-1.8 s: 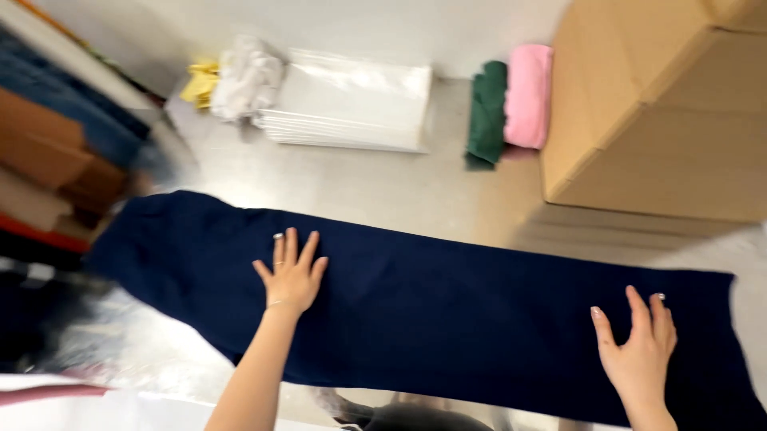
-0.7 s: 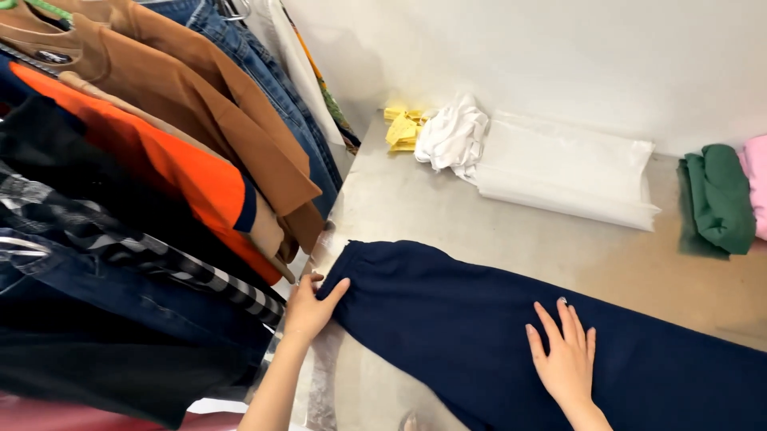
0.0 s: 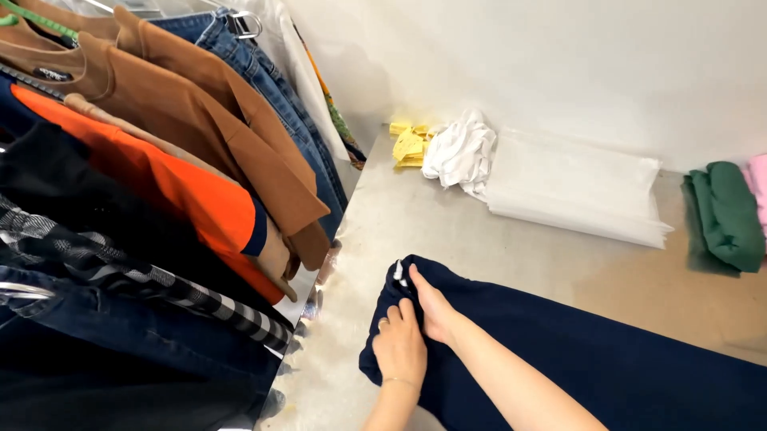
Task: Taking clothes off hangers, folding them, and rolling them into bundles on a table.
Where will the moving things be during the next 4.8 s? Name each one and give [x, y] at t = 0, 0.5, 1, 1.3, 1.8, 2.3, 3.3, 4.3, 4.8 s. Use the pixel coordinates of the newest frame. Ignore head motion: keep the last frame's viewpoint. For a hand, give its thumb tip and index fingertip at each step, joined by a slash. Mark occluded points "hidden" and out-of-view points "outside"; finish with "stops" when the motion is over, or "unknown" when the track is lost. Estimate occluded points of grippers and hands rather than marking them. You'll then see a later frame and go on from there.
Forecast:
navy blue trousers: [551, 365] [549, 365] [547, 364] [563, 369] [572, 380] [587, 388] [634, 403] outside outside
left hand: [405, 325]/[405, 315] [404, 329]/[404, 315] [402, 327]/[371, 311] [409, 332]/[398, 304] [447, 369]/[453, 331] [455, 371]/[440, 348] [518, 389]/[482, 362] [567, 346]/[603, 350] [616, 345]/[635, 361]
right hand: [410, 264]/[391, 287] [410, 278]/[408, 283] [428, 293]/[426, 288] [443, 277]/[432, 286] [442, 285]/[462, 267] [454, 289]/[476, 272] [515, 314]/[541, 302] [560, 386]/[590, 365] outside

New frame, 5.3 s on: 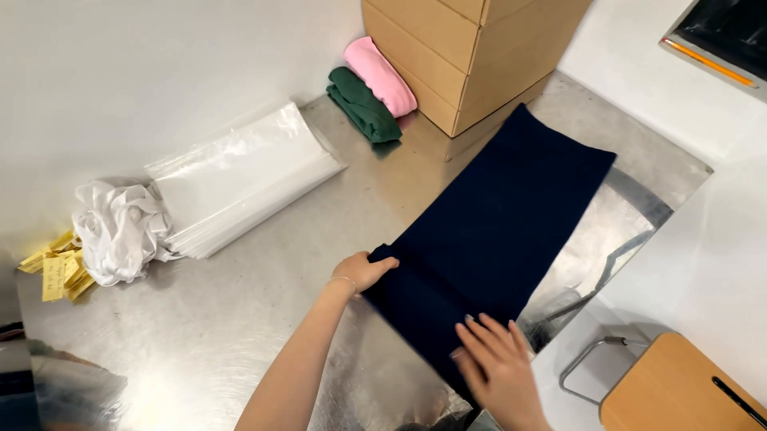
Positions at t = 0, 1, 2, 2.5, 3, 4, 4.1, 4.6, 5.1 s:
navy blue trousers: [491, 245] [475, 265] [471, 250] [457, 261] [444, 265] [413, 261] [416, 268] [418, 254] [387, 179]
left hand: [396, 263]/[379, 273] [412, 290]/[380, 281] [419, 266]/[394, 285] [403, 299]/[403, 308] [394, 290]/[394, 299] [366, 265]/[359, 282] [350, 267]/[353, 292] [406, 264]/[388, 266] [403, 198]/[368, 210]
right hand: [457, 358]/[459, 325] [499, 338]/[511, 317] [492, 318]/[483, 286] [500, 339]/[470, 305] [506, 327]/[463, 299] [465, 298]/[422, 263] [463, 292]/[425, 269] [426, 244]/[421, 243] [408, 181]/[411, 180]

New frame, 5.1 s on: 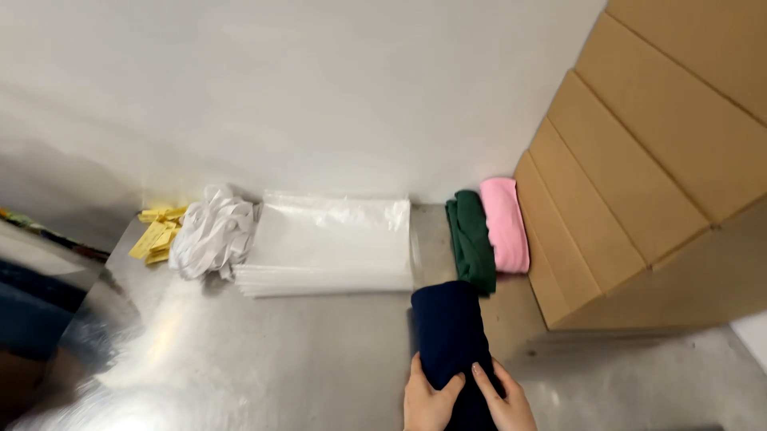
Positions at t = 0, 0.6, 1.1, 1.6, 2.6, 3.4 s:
navy blue trousers: [453, 350] [452, 244] [462, 241] [449, 232] [375, 322] hidden
left hand: [460, 371]/[418, 348] [447, 238]/[429, 235] [448, 238]/[429, 235] [449, 254]/[424, 234] outside unknown
right hand: [475, 359]/[480, 352] [484, 282]/[476, 256] [491, 288]/[490, 251] [443, 299]/[454, 263] [247, 389]/[232, 378] unknown

